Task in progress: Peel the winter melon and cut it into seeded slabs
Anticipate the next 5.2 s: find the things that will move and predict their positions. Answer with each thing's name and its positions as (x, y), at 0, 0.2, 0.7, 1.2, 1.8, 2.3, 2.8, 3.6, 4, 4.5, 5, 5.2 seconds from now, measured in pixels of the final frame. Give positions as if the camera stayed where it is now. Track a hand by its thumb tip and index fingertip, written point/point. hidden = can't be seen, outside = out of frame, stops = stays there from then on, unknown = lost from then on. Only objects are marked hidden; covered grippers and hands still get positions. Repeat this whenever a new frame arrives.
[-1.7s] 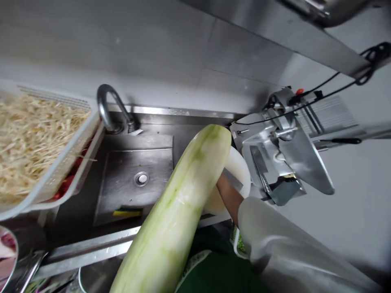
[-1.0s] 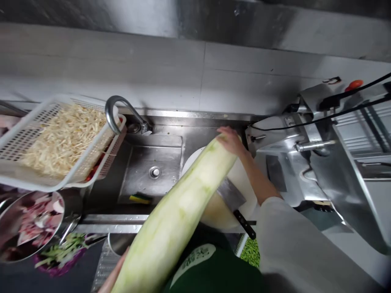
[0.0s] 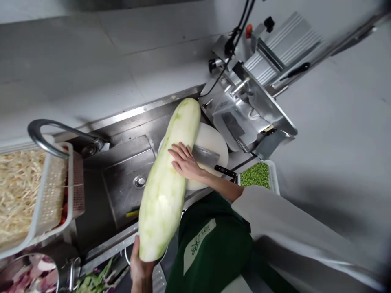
peeled winter melon: (169, 175) (169, 159) (176, 153) (176, 157) (174, 153) (174, 154) (176, 158) (180, 156) stops
black-handled cleaver: (212, 162) (212, 162) (216, 164) (234, 165) (196, 130) (187, 128) (185, 128) (186, 130) (187, 133) (185, 136) (187, 139) (186, 139)
left hand: (138, 233)/(147, 223) (141, 212)/(150, 205) (146, 205)/(155, 200) (144, 210)/(144, 204) (168, 199)/(147, 197) (166, 205)/(145, 206) (156, 207)/(142, 209) (164, 104)/(164, 109) (167, 106)/(167, 111) (166, 119)/(168, 121) (168, 122)/(170, 125) (166, 124)/(169, 126)
right hand: (172, 161)/(168, 150) (194, 160)/(194, 149) (229, 182)/(225, 173) (244, 177)/(245, 182) (217, 140)/(217, 140) (207, 136)/(207, 138) (206, 137)/(207, 138) (204, 137)/(206, 138) (203, 141)/(205, 142) (203, 139)/(202, 142) (202, 146)/(202, 148) (202, 145)/(201, 147)

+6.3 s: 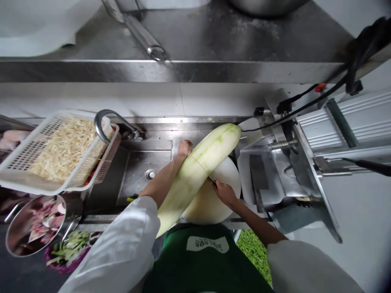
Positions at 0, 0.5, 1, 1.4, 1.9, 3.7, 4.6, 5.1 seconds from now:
peeled winter melon: (193, 173) (189, 174) (174, 196) (174, 196) (183, 187) (190, 183) (184, 186) (179, 185)
black-handled cleaver: (206, 173) (208, 172) (213, 180) (240, 210) (236, 208) (235, 205) (227, 192) (229, 200)
left hand: (191, 144)/(193, 145) (194, 181)/(180, 161) (198, 187)/(185, 163) (204, 222)/(210, 190) (152, 171)/(152, 170) (164, 155)/(169, 160) (147, 162)/(160, 166) (129, 171)/(143, 160)
right hand: (214, 184)/(217, 184) (214, 182)/(215, 178) (218, 188)/(220, 186) (260, 236)/(261, 237) (253, 234)/(254, 234) (250, 233)/(250, 232) (227, 216)/(224, 209) (215, 209)/(212, 200)

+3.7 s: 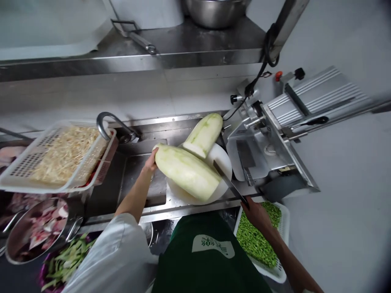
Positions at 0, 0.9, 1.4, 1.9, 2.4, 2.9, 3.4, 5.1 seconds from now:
peeled winter melon: (187, 173) (183, 176) (176, 170) (173, 161) (178, 164) stops
black-handled cleaver: (229, 183) (220, 171) (221, 176) (221, 176) (221, 172) (238, 195) (170, 160) (182, 159)
left hand: (162, 144)/(166, 149) (146, 152)/(159, 157) (134, 145)/(145, 142) (147, 153)/(153, 141) (161, 144)/(161, 143) (128, 135)/(129, 139) (71, 46)/(124, 86) (165, 137)/(166, 141)
right hand: (244, 204)/(244, 204) (222, 190)/(220, 188) (210, 183)/(208, 181) (198, 164)/(197, 153) (224, 196)/(223, 185) (245, 221)/(246, 212) (210, 221)/(228, 232) (206, 188)/(200, 190)

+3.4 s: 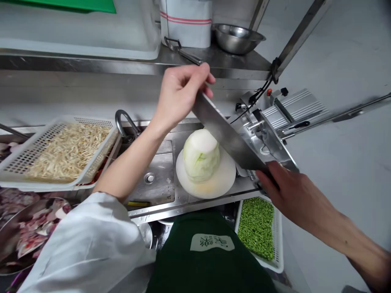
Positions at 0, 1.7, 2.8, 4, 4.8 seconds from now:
black-handled cleaver: (227, 137) (204, 150) (209, 176) hidden (226, 177)
left hand: (212, 59)/(211, 84) (188, 132)/(189, 135) unknown
right hand: (259, 176)/(270, 184) (229, 172)/(223, 175) (217, 183)/(214, 182) unknown

